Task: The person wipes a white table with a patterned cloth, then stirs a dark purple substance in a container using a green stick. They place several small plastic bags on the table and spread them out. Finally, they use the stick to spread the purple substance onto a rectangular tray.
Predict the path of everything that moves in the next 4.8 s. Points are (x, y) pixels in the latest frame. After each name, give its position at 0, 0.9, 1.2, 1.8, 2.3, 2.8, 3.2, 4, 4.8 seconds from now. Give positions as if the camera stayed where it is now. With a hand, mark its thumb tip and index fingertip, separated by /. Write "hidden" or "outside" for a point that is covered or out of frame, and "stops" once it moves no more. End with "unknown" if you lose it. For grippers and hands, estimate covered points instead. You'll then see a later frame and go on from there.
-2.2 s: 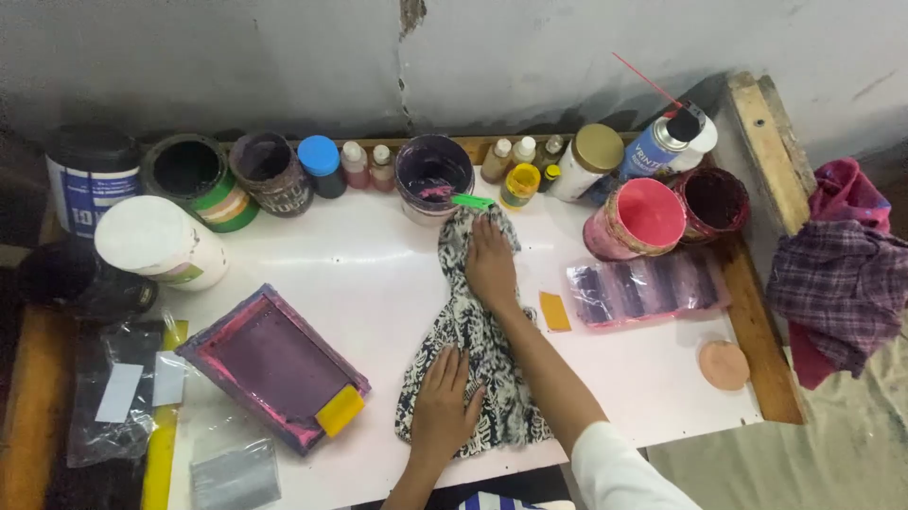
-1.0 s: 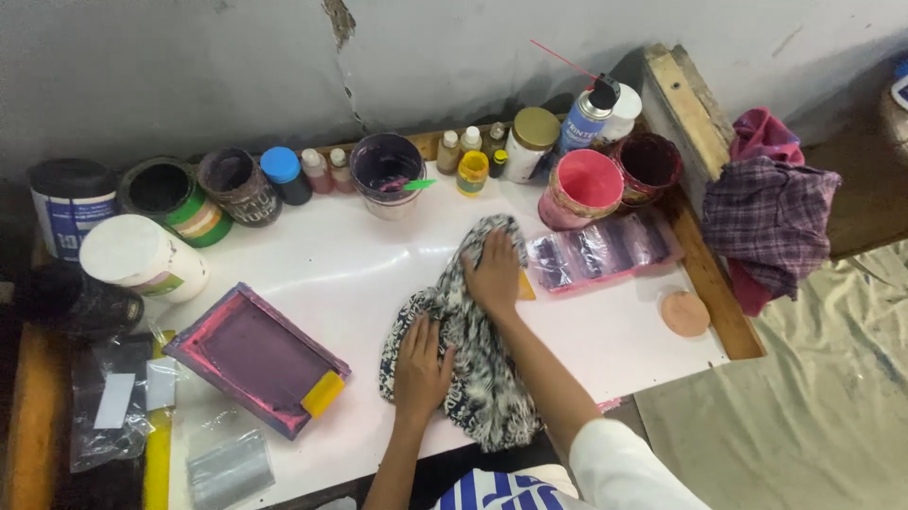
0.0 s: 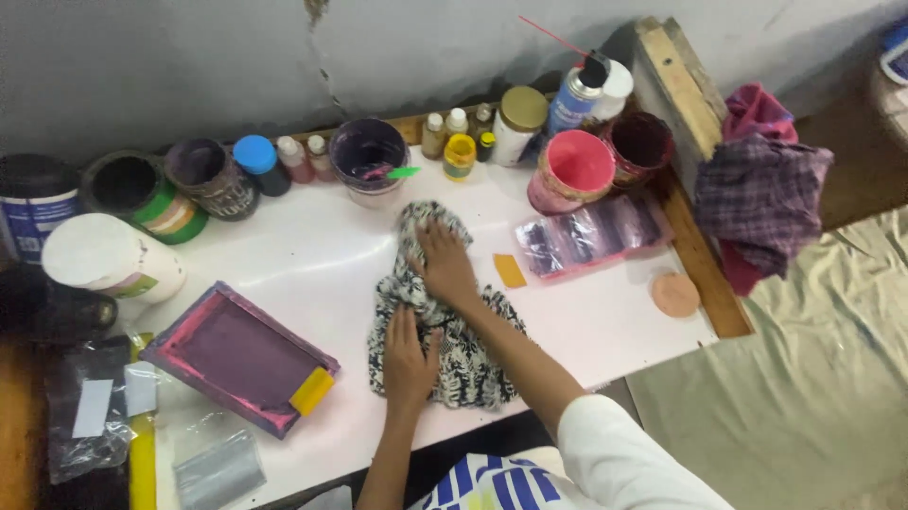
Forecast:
black and white patterned cloth: (441, 319) (443, 390) (456, 367) (414, 337) (450, 320) (493, 370) (478, 376) (444, 383) (465, 377)
left hand: (441, 331)/(412, 308) (430, 343)/(421, 330) (427, 342)/(422, 330) (404, 334)/(394, 321) (418, 331)/(405, 315) (465, 361)/(459, 342) (453, 367)/(456, 351) (415, 349)/(412, 353) (431, 336)/(433, 342)
right hand: (404, 257)/(416, 228) (426, 376)/(418, 355) (429, 292)/(437, 263) (367, 281)/(357, 252) (439, 244)/(455, 217) (549, 334)/(547, 312) (490, 340)/(503, 310) (447, 353)/(443, 332) (460, 303)/(460, 301)

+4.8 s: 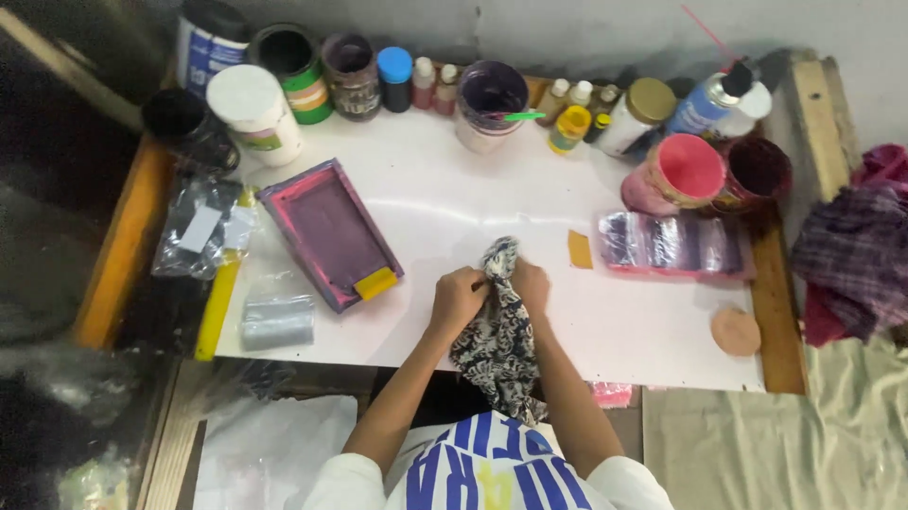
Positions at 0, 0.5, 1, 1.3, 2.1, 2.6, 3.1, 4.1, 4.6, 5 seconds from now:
black and white patterned cloth: (499, 330) (509, 284) (457, 216) (484, 232) (521, 231) (512, 277) (608, 351) (676, 314) stops
left hand: (487, 276)/(486, 283) (467, 276)/(462, 255) (462, 276)/(461, 262) (460, 276)/(459, 260) (455, 261)/(433, 233) (462, 267)/(447, 239) (464, 275)/(453, 249) (466, 275)/(453, 251) (489, 246)/(474, 229) (517, 145)/(453, 115)
right hand: (515, 267)/(515, 266) (489, 221)/(492, 198) (389, 183)/(382, 171) (453, 180)/(448, 163) (521, 159)/(527, 143) (498, 232)/(505, 212) (622, 312)/(626, 307) (632, 283)/(670, 294) (492, 259)/(521, 244) (490, 216)/(519, 206)

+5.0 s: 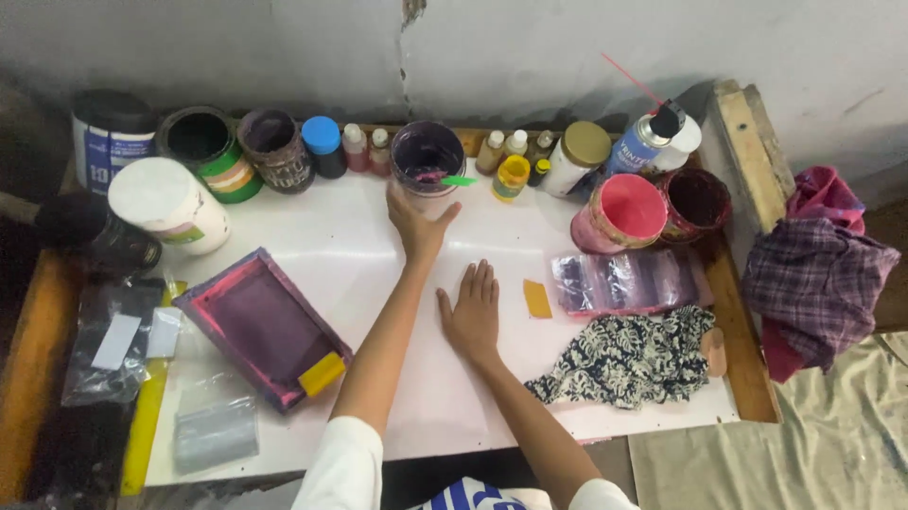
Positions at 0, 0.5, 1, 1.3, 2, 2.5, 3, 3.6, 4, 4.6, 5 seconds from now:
container of dark purple ink: (427, 164) (438, 220) (469, 345) (478, 360) stops
green-handled spatula: (444, 180) (444, 180) (483, 400) (501, 411) (527, 413) (509, 400) (515, 408) (537, 405) (529, 434) (538, 422) (539, 434)
left hand: (460, 206)/(390, 183) (458, 245)/(401, 221) (486, 375)/(435, 324) (483, 369)/(450, 340) (485, 367)/(442, 341) (486, 376)/(449, 343) (482, 370)/(438, 338) (486, 365)/(445, 338) (481, 370)/(459, 344) (485, 377)/(465, 348) (483, 379)/(464, 345)
right hand: (440, 288)/(470, 269) (467, 292)/(489, 267) (482, 402)/(483, 393) (506, 405)/(496, 393) (526, 404)/(518, 394) (494, 388)/(480, 381) (507, 396)/(489, 392) (532, 397)/(520, 389) (527, 424)/(521, 414) (540, 416)/(533, 407) (539, 423)/(532, 412)

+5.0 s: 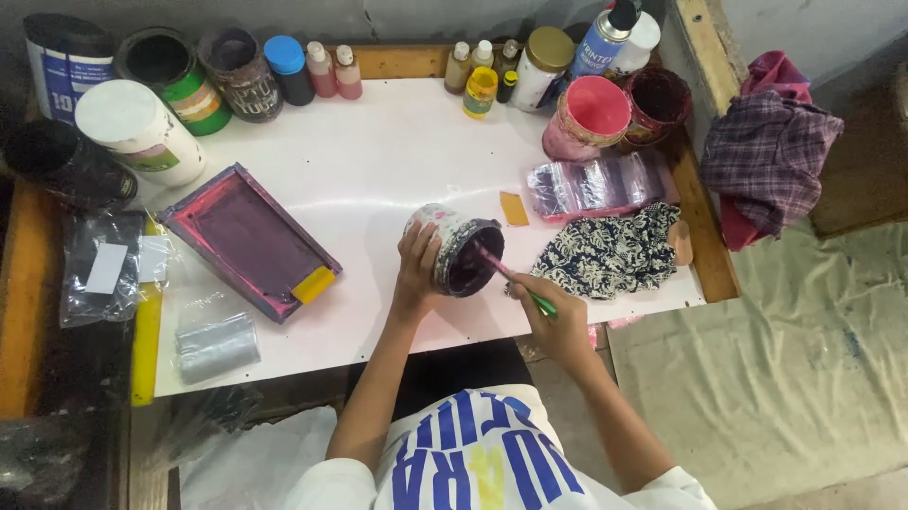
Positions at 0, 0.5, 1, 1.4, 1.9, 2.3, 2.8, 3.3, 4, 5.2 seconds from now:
container of dark purple ink: (457, 251) (456, 252) (454, 250) (456, 255) (457, 257) (458, 257) (460, 263) (463, 259) (467, 263) (438, 241)
green-handled spatula: (512, 278) (493, 290) (471, 286) (472, 277) (476, 268) (469, 299) (467, 301) (482, 292) (502, 290) (499, 265)
left hand: (463, 267)/(442, 234) (461, 267)/(437, 235) (462, 261)/(423, 230) (465, 269)/(426, 231) (470, 276)/(432, 230) (470, 281)/(427, 227) (475, 281)/(432, 231) (474, 284)/(434, 234) (465, 271)/(444, 239) (462, 259)/(406, 224)
right hand: (515, 286)/(508, 277) (494, 297)/(487, 289) (469, 293)/(462, 286) (472, 286)/(459, 279) (474, 278)/(461, 269) (485, 313)/(453, 315) (487, 320)/(456, 323) (513, 312)/(473, 312) (508, 300)/(496, 292) (545, 286)/(535, 275)

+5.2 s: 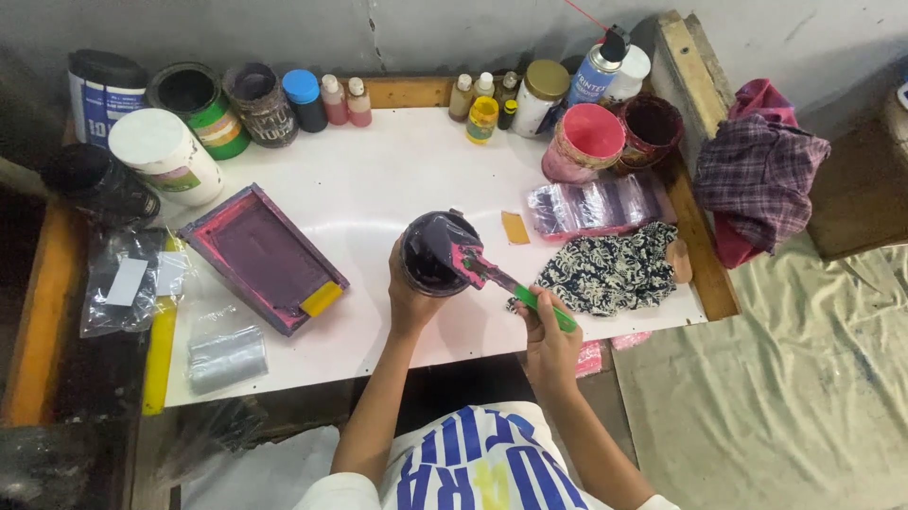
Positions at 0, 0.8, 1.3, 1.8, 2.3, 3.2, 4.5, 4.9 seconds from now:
container of dark purple ink: (440, 255) (441, 254) (450, 259) (462, 269) (463, 269) (450, 266) (444, 255) (440, 252)
green-handled spatula: (499, 278) (501, 272) (493, 293) (479, 307) (498, 298) (486, 292) (490, 271) (507, 272)
left hand: (463, 273)/(409, 238) (462, 274)/(410, 237) (459, 261)/(419, 242) (455, 282)/(441, 254) (458, 284)/(443, 254) (463, 277)/(421, 246) (466, 276)/(411, 239) (465, 278)/(408, 236)
right hand: (544, 298)/(534, 288) (547, 302)/(533, 294) (504, 305)/(496, 297) (475, 313)/(470, 306) (494, 304)/(488, 300) (507, 294)/(499, 289) (539, 292)/(528, 284) (552, 290)/(537, 284)

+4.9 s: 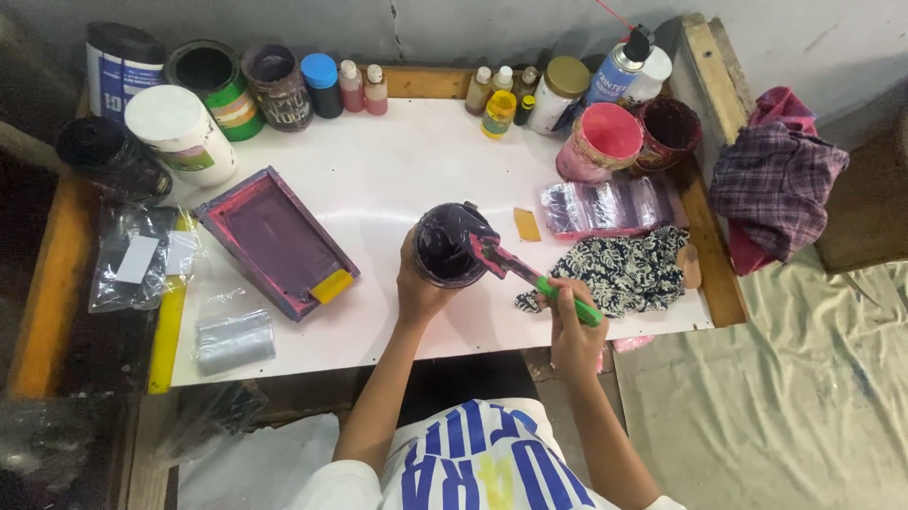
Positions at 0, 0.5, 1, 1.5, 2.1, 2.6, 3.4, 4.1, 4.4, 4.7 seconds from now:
container of dark purple ink: (451, 246) (450, 247) (450, 250) (470, 263) (476, 262) (470, 267) (478, 268) (468, 265) stops
green-handled spatula: (519, 269) (513, 273) (518, 280) (516, 283) (489, 315) (510, 291) (485, 309) (492, 305) (492, 286) (509, 283)
left hand: (475, 273)/(421, 228) (474, 275)/(420, 229) (478, 276)/(424, 232) (481, 269)/(446, 233) (481, 290)/(448, 250) (474, 283)/(448, 243) (476, 279)/(456, 247) (475, 283)/(441, 244) stops
right hand: (564, 289)/(549, 282) (561, 306)/(545, 295) (568, 317)/(550, 307) (523, 294)/(517, 282) (492, 328)/(484, 318) (512, 303)/(502, 292) (484, 319)/(479, 309) (494, 311)/(487, 303) (490, 297)/(484, 286) (508, 288)/(503, 280)

